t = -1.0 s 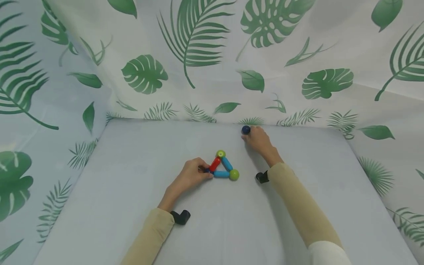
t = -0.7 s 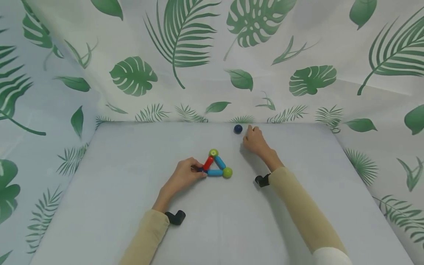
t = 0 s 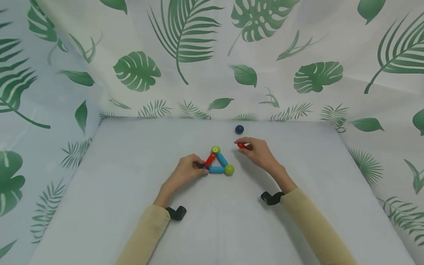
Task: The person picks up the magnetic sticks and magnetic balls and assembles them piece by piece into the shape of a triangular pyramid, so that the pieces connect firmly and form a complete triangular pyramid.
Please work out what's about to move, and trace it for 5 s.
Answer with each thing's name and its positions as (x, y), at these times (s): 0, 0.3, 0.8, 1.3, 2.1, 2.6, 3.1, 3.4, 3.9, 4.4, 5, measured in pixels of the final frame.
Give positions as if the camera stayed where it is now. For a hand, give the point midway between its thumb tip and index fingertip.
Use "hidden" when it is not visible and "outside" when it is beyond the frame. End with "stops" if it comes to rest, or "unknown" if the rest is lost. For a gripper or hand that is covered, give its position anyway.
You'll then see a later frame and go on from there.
red magnetic stick: (244, 146) (233, 151) (224, 158) (222, 158) (224, 161) stops
dark blue magnetic ball: (239, 130) (239, 130) (239, 130) (239, 130) (239, 130) (239, 130) (240, 135) (234, 138) (223, 144) (218, 150) (218, 152)
right hand: (244, 146) (234, 152) (227, 158) (226, 158) (244, 144) (248, 128) (244, 135) (239, 138) (228, 146) (224, 151) (230, 154)

